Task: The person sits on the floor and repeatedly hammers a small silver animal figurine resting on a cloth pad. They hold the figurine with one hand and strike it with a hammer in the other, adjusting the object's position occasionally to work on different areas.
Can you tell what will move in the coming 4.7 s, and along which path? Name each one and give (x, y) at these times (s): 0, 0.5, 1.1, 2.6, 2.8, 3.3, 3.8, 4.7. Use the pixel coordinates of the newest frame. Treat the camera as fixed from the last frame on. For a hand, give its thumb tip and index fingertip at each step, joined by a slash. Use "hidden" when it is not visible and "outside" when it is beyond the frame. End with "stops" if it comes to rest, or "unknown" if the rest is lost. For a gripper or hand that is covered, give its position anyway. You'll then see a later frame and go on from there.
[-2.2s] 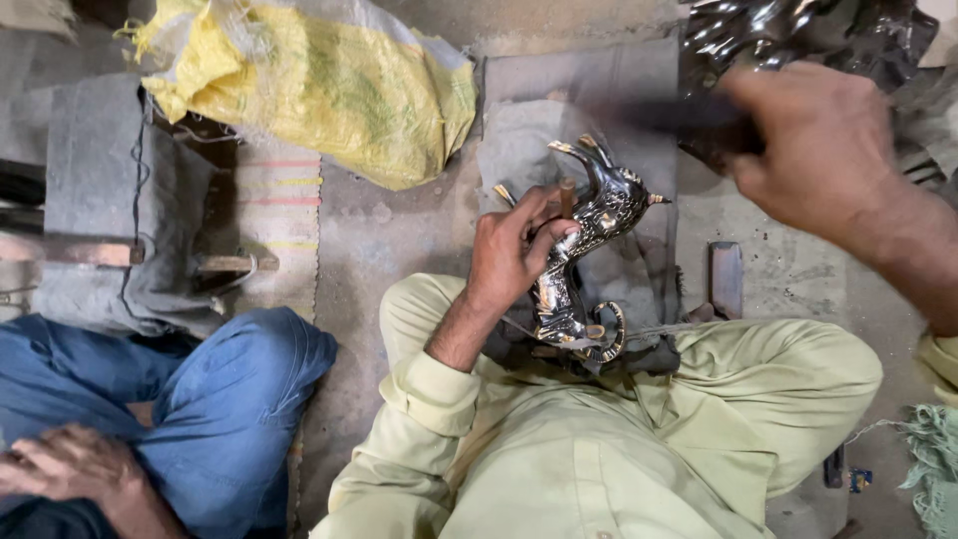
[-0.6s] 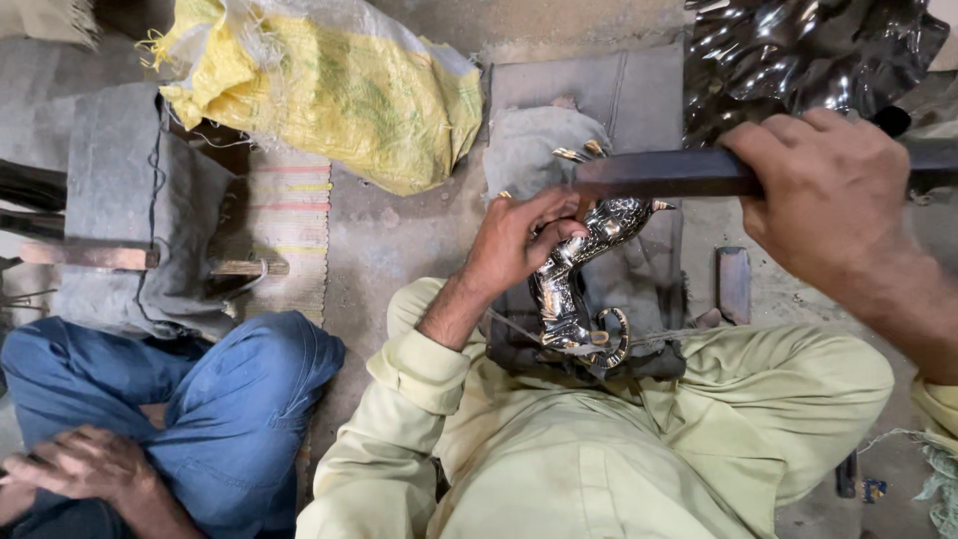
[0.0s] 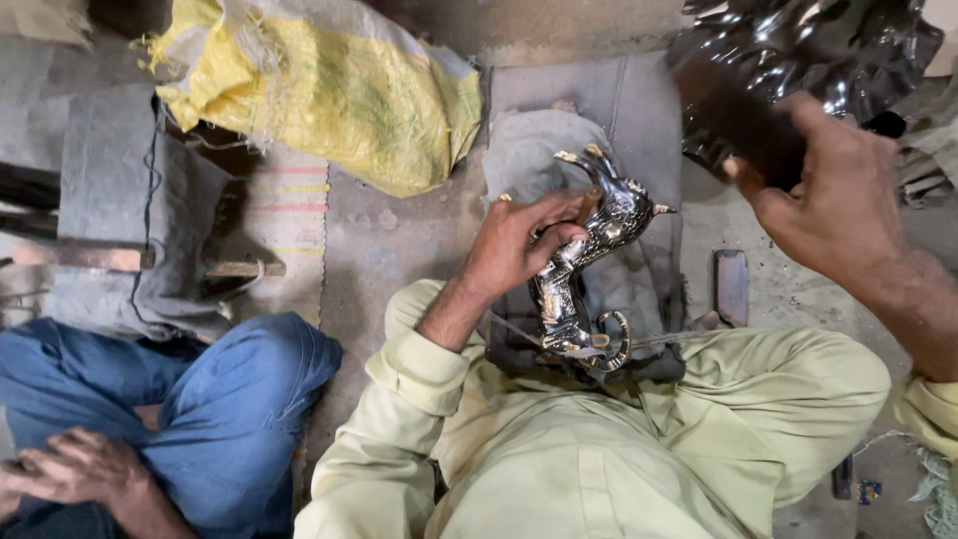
dark wooden mallet stick: (766, 138) (746, 189) (780, 163) (773, 199) (745, 206) (785, 210) (772, 216) (774, 228)
small brown chisel: (584, 207) (565, 199) (590, 209) (581, 207) (597, 209) (612, 217) stops
left hand: (582, 233)/(584, 190) (573, 221)/(576, 181) (575, 228)/(593, 191) (582, 221)/(587, 192) (602, 231)/(613, 198) (589, 234)/(621, 196) (583, 232)/(619, 203) (592, 238)/(618, 208)
right hand: (737, 181)/(751, 136) (748, 222)/(750, 183) (766, 188)/(765, 147) (775, 224)/(768, 174) (737, 248)/(751, 204) (791, 228)/(793, 194) (782, 230)/(789, 196) (780, 242)/(780, 207)

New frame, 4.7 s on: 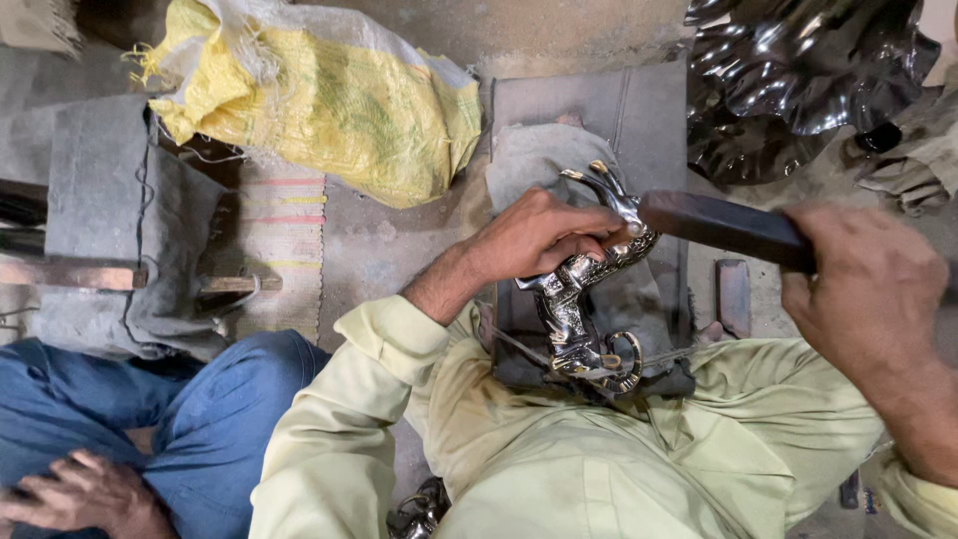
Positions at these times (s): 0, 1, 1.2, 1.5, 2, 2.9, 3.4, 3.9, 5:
dark wooden mallet stick: (778, 240) (807, 275) (829, 272) (787, 285) (786, 285) (726, 206) (748, 111) (747, 100) (770, 151)
small brown chisel: (617, 237) (641, 242) (643, 243) (637, 245) (640, 245) (563, 217) (563, 215) (569, 216) (587, 223)
left hand: (595, 251)/(623, 221) (607, 254)/(642, 231) (610, 257)/(644, 230) (611, 257)/(648, 232) (616, 263)/(644, 236) (586, 233)/(560, 212) (584, 231)/(558, 217) (589, 231)/(563, 211) (603, 242)/(587, 215)
right hand: (785, 254)/(784, 219) (774, 288)/(800, 260) (772, 286)/(801, 261) (777, 282)/(803, 256) (781, 300)/(800, 272) (717, 237)/(723, 196) (719, 136)/(686, 102) (733, 131)/(713, 96) (736, 181)/(727, 141)

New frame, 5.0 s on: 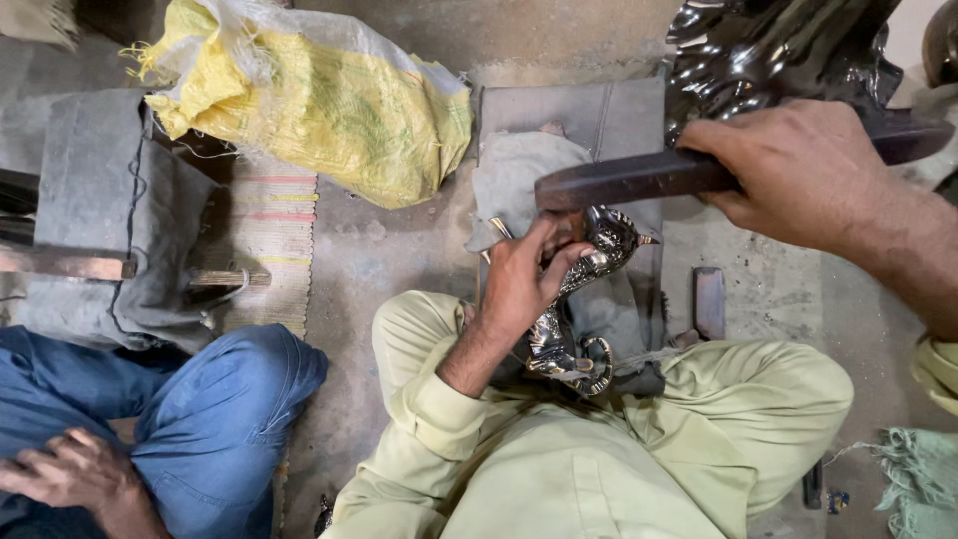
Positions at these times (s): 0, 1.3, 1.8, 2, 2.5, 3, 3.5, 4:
dark wooden mallet stick: (741, 165) (727, 157) (764, 158) (718, 177) (753, 193) (764, 201) (773, 197) (731, 238)
small brown chisel: (569, 228) (577, 223) (553, 224) (569, 227) (586, 232) (587, 233) (586, 229) (605, 243)
left hand: (583, 247)/(569, 220) (587, 242)/(573, 209) (572, 237)/(553, 221) (581, 254)/(570, 221) (590, 254)/(581, 217) (589, 255)/(579, 221) (590, 252)/(584, 212) (599, 269)/(603, 226)
right hand: (710, 192)/(702, 154) (734, 180)/(731, 153) (737, 180)/(718, 156) (715, 210)/(724, 171) (738, 203)/(737, 183) (745, 207)/(737, 180) (753, 198)/(758, 170) (719, 265)/(727, 224)

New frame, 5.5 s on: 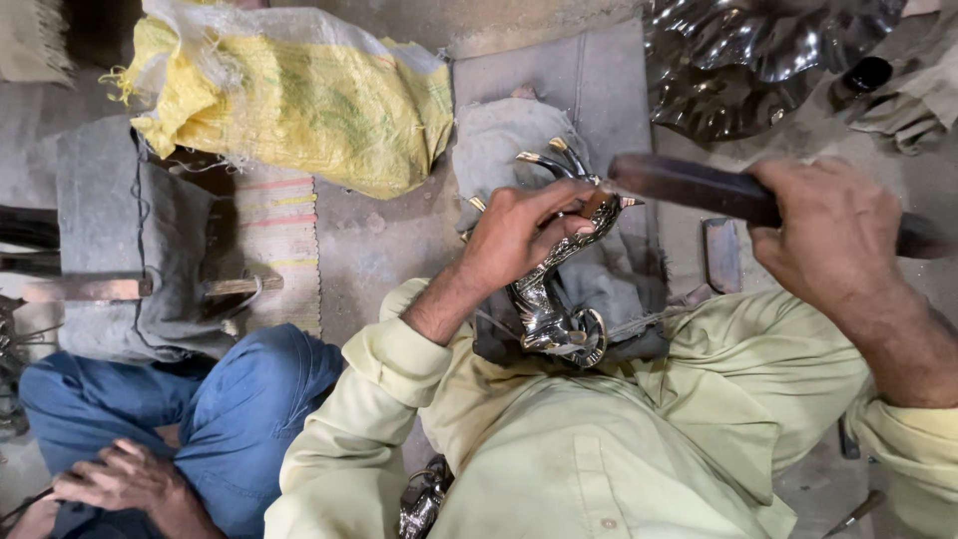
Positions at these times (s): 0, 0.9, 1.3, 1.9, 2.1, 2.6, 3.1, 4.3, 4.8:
dark wooden mallet stick: (778, 204) (767, 230) (782, 232) (737, 269) (715, 286) (693, 297) (707, 248) (807, 217) (744, 262)
small brown chisel: (591, 205) (614, 219) (616, 221) (533, 160) (533, 187) (578, 181) (567, 192) (625, 213) (636, 205)
left hand: (589, 226)/(594, 181) (599, 241)/(614, 204) (601, 243)/(617, 206) (550, 192)/(542, 160) (548, 214)/(537, 182) (582, 205)/(579, 158) (576, 214)/(563, 172) (601, 225)/(623, 201) (570, 199)/(603, 186)
right hand: (762, 220)/(762, 187) (735, 242)/(757, 226) (746, 253)/(767, 234) (705, 299)/(720, 274) (688, 303)/(687, 282) (669, 308)/(666, 285) (685, 272)/(700, 240) (736, 245)/(763, 232) (702, 278)/(719, 260)

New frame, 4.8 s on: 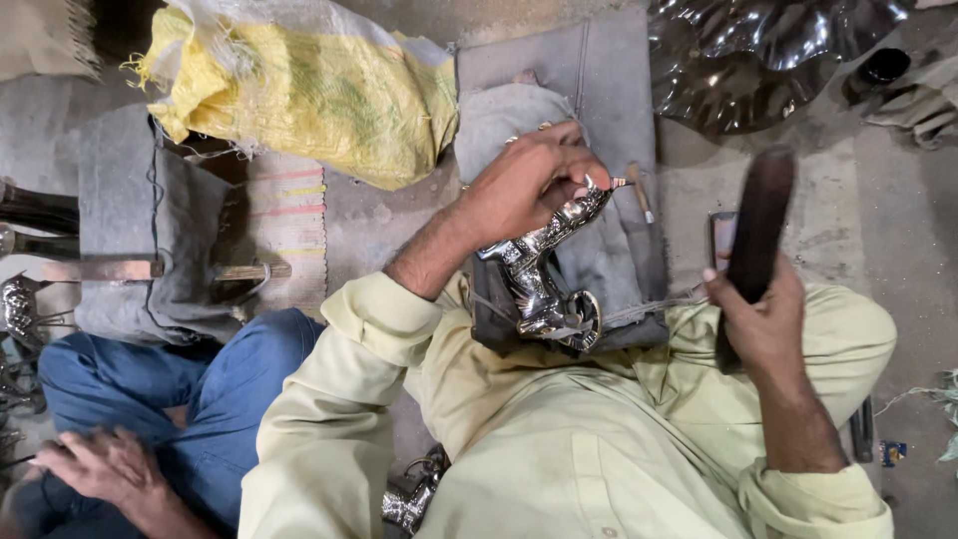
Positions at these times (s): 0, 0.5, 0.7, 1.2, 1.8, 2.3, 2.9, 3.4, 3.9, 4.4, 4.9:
dark wooden mallet stick: (753, 258) (725, 228) (695, 212) (705, 260) (703, 258) (723, 243) (715, 156) (692, 105) (738, 119) (736, 115) (712, 106)
small brown chisel: (641, 195) (636, 209) (648, 220) (607, 267) (510, 214) (516, 187) (533, 206) (543, 200) (502, 190) (550, 201) (553, 192)
left hand: (573, 189)/(607, 176) (619, 222)/(630, 204) (642, 234)/(647, 210) (633, 279)/(600, 239) (514, 207)/(503, 186) (541, 198)/(516, 171) (565, 200)/(525, 180) (572, 199)/(538, 195) (531, 203)/(501, 177) (573, 203)/(542, 185) (574, 203)/(543, 189)
right hand: (709, 274)/(727, 256) (674, 240)/(695, 226) (652, 233)/(672, 214) (646, 296)/(668, 281) (679, 263)/(668, 247) (694, 260)/(684, 249) (687, 184)/(678, 134) (703, 120)/(649, 63) (757, 157)/(747, 109) (725, 147)/(702, 94) (734, 120)/(696, 76)

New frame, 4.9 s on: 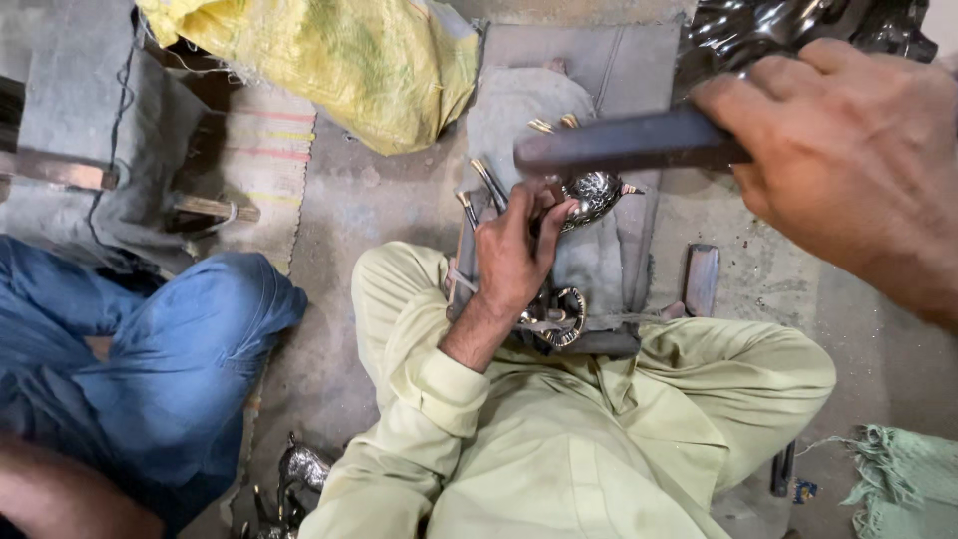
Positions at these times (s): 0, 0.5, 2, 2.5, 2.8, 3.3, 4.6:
dark wooden mallet stick: (726, 135) (736, 139) (761, 119) (756, 122) (769, 156) (773, 136) (733, 138)
small brown chisel: (551, 190) (549, 199) (569, 182) (575, 177) (576, 183) (581, 185) (547, 197)
left hand: (569, 205)/(542, 184) (574, 202)/(545, 180) (575, 200)/(565, 163) (579, 201)/(570, 162) (579, 203)/(573, 160) (582, 210)/(577, 166) (561, 208)/(541, 180)
right hand: (743, 153)/(718, 102) (732, 159)/(719, 96) (757, 156)/(765, 106) (750, 159)/(763, 120) (750, 162)/(759, 121) (752, 179)/(760, 134) (731, 163)/(720, 117)

